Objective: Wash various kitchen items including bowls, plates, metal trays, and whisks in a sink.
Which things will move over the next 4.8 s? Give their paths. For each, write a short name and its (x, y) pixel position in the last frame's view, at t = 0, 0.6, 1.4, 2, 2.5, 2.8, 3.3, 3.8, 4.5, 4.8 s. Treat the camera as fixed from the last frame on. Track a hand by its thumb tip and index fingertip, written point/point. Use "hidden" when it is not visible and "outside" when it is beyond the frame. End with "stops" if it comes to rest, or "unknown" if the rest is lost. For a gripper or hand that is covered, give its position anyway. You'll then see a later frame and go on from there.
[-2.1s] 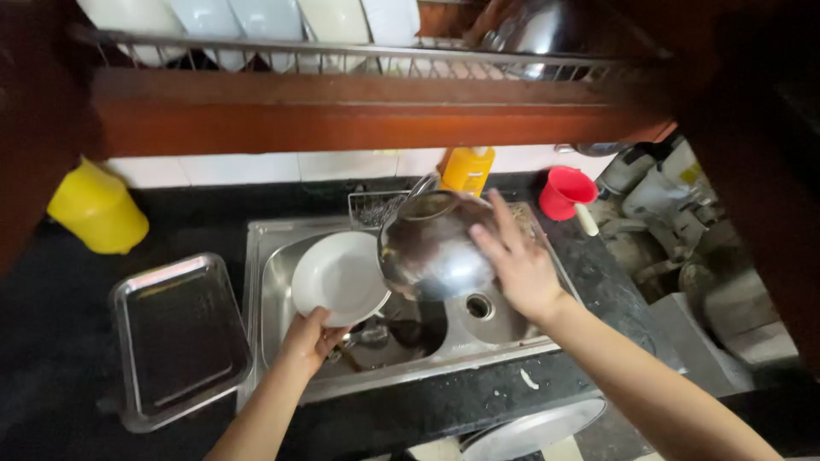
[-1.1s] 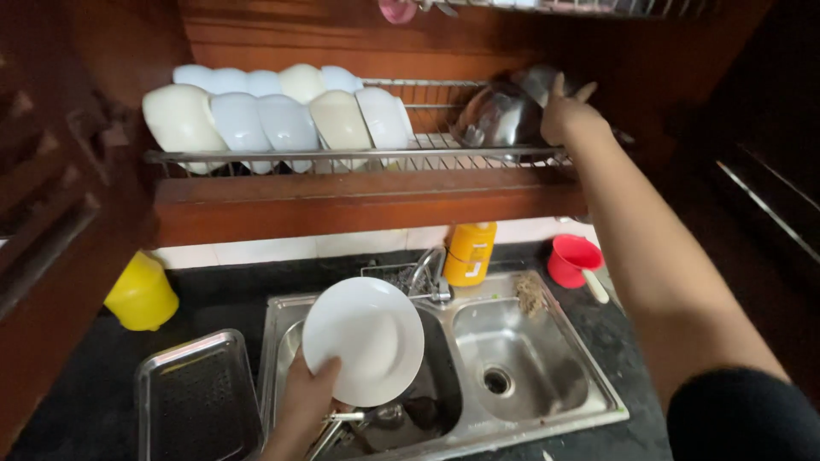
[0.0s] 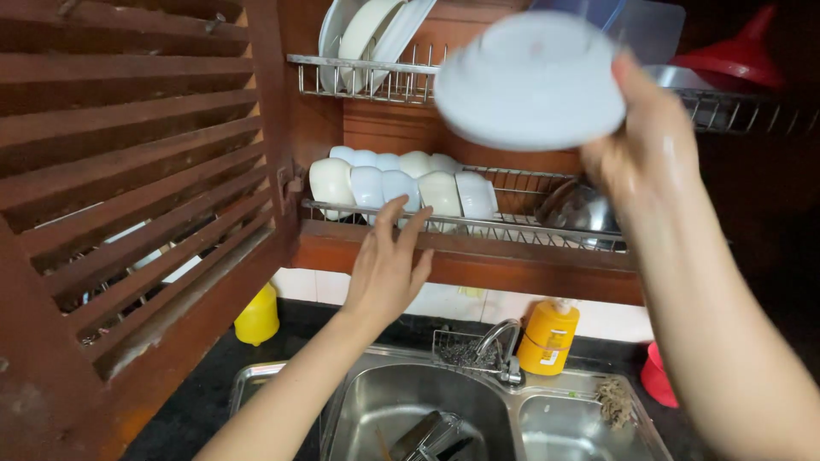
stack of white plates: (532, 83) (445, 10) hidden hidden hidden hidden hidden hidden hidden hidden
rectangular metal tray with perforated insert: (256, 384) (256, 384) (256, 384) (294, 392) (327, 386) (409, 369) (440, 409) (496, 406) (606, 227) (542, 176)
left hand: (426, 250)/(424, 207) (397, 329)/(400, 288) (390, 358)/(386, 316) (301, 447)/(301, 455) (304, 456)/outside (339, 409)/(344, 384) (356, 404)/(378, 379) (389, 433)/(382, 375) (429, 402)/(426, 370) (413, 410)/(413, 380)
right hand: (630, 64)/(600, 55) outside unknown

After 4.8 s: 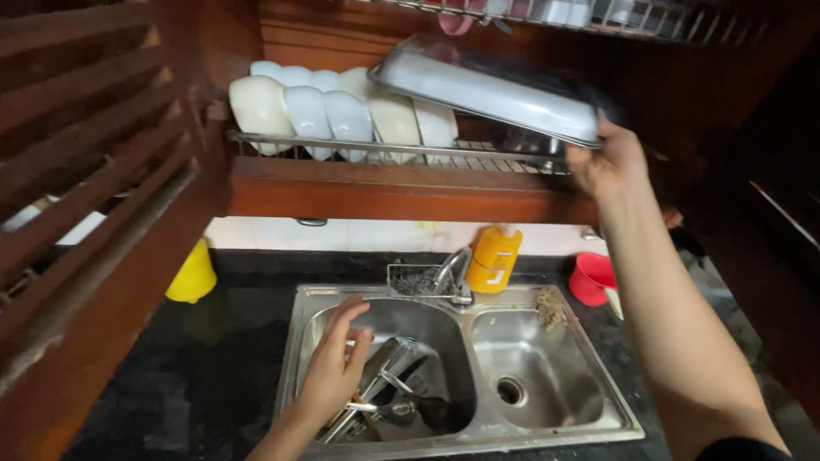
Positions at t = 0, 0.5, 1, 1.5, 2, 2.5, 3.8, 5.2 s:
rectangular metal tray with perforated insert: (487, 90) (375, 61) (366, 61) (366, 61) hidden hidden hidden hidden
louvered wooden cabinet door: (100, 192) (100, 192) (21, 203) (263, 190) (387, 199) hidden hidden hidden
dark wooden cabinet door: (775, 243) (775, 243) (775, 243) (775, 243) (688, 249) hidden hidden hidden
bunch of metal ladles and serving utensils: (410, 410) (410, 410) (410, 410) (410, 410) (410, 410) (410, 410) (415, 356) (378, 336)
left hand: (369, 337)/(367, 309) (308, 350)/(298, 320) (156, 346)/(136, 317) (307, 312)/(259, 262) (389, 318)/(388, 262) (349, 412)/(335, 379) (406, 382)/(407, 372) (391, 340)/(393, 341)
right hand: (598, 112)/(584, 111) (469, 56)/(458, 60) (476, 79)/(475, 69) (661, 299)/(747, 331) (628, 292)/(690, 286) (501, 335)/(499, 315) (469, 360)/(474, 358) (434, 344)/(441, 342)

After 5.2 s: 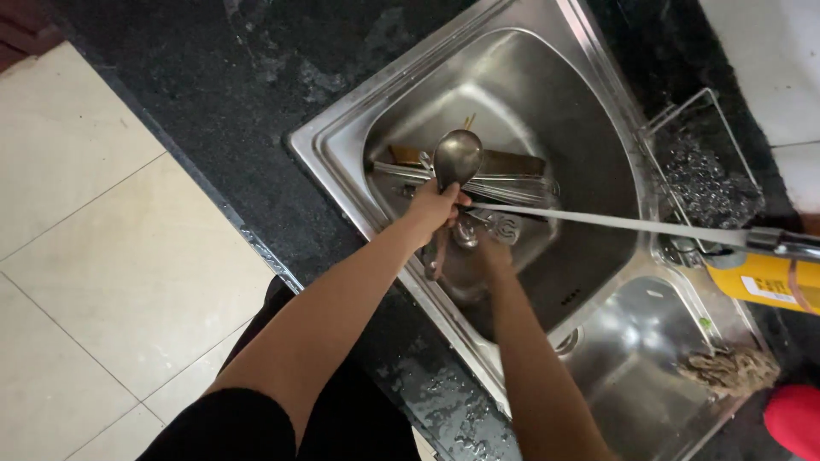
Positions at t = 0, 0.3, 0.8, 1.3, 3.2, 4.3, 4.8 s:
bunch of metal ladles and serving utensils: (452, 179) (441, 168) (479, 190) (519, 177) (486, 153) (533, 195) (490, 173)
left hand: (456, 184)/(457, 187) (444, 169)/(452, 183) (482, 173)/(483, 180) (526, 198)/(531, 198) (489, 184)/(478, 173) (533, 209)/(527, 201) (503, 191)/(505, 189)
right hand: (479, 231)/(484, 237) (496, 219)/(495, 222) (521, 179)/(520, 169) (575, 206)/(554, 211) (440, 261)/(444, 255) (558, 218)/(572, 205) (654, 263)/(645, 258)

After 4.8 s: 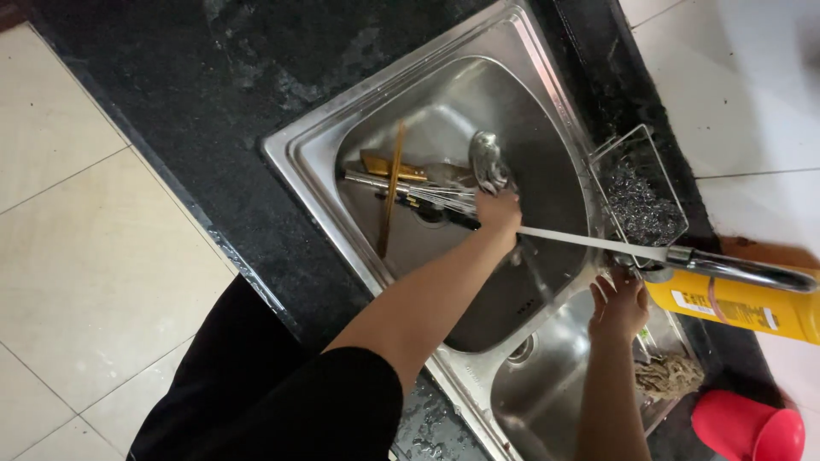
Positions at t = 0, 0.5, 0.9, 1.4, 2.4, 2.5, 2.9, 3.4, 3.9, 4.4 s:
bunch of metal ladles and serving utensils: (493, 179) (508, 209) (499, 212) (471, 281) (519, 267) (529, 232) outside hidden hidden hidden
chrome faucet handle: (620, 270) (631, 273) (622, 289) stops
left hand: (500, 198)/(502, 196) (517, 217)/(517, 222) (486, 234)/(477, 220) (495, 266)/(475, 298) (277, 142)/(286, 145) (217, 119)/(223, 137) outside outside outside unknown
right hand: (640, 278)/(632, 273) (649, 279)/(641, 276) (522, 287)/(523, 270) (496, 253)/(487, 301) (524, 242)/(502, 230) (532, 209)/(522, 196) outside unknown

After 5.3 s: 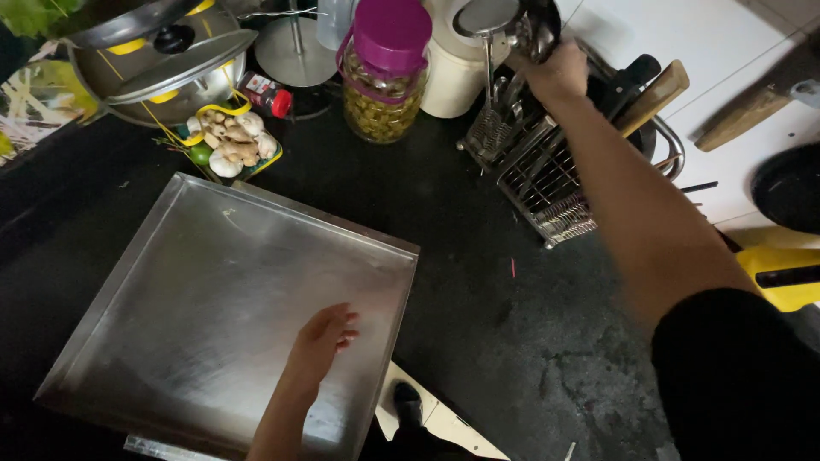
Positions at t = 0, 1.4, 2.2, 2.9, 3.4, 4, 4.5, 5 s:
bunch of wooden and black chopsticks: outside outside outside outside (756, 446) (790, 439) (765, 423) (762, 413)
left hand: (339, 320)/(349, 310) (520, 381)/(524, 374) outside outside outside outside outside outside
right hand: (522, 63)/(544, 54) (580, 418)/(583, 416) outside outside outside/(755, 454) (772, 448)/(764, 449) (738, 408)/(743, 417) (745, 393)/(737, 407)

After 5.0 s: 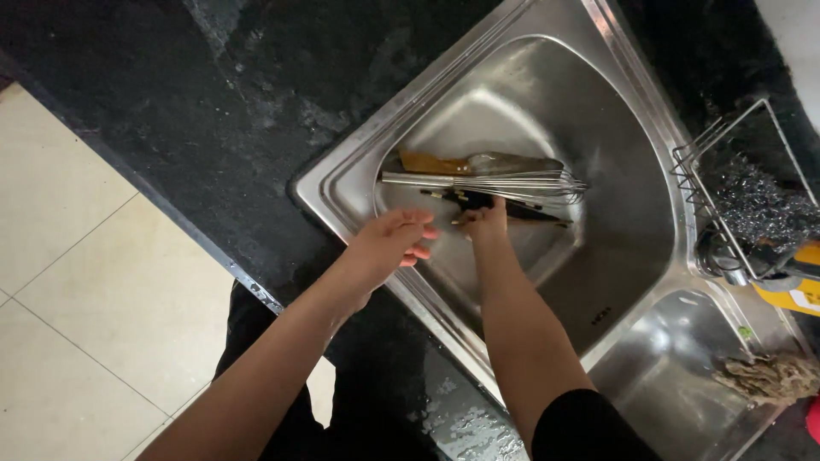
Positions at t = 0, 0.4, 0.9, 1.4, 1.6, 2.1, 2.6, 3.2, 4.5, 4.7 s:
bunch of wooden and black chopsticks: (500, 209) (491, 227) (512, 263) (506, 308) (518, 306) (481, 251) (481, 237) (501, 243) (490, 279) (480, 287)
chrome faucet handle: (725, 261) (725, 261) (725, 261) (725, 261) (725, 261) (725, 261) (725, 261) (700, 257) (717, 264) (717, 264)
left hand: (418, 228)/(430, 217) (428, 234)/(438, 227) (435, 231)/(427, 218) (370, 132)/(410, 153) (408, 92)/(426, 113) (510, 217)/(511, 215) (519, 224)/(512, 240) (545, 252)/(538, 235) (548, 210)/(543, 216) (555, 210)/(548, 218)
right hand: (499, 188)/(486, 205) (496, 217)/(493, 231) (516, 251)/(513, 273) (505, 279)/(488, 306) (503, 283)/(494, 283) (450, 258)/(451, 257) (440, 269)/(464, 246) (708, 262)/(714, 256) (565, 206)/(567, 184) (575, 221)/(583, 206)

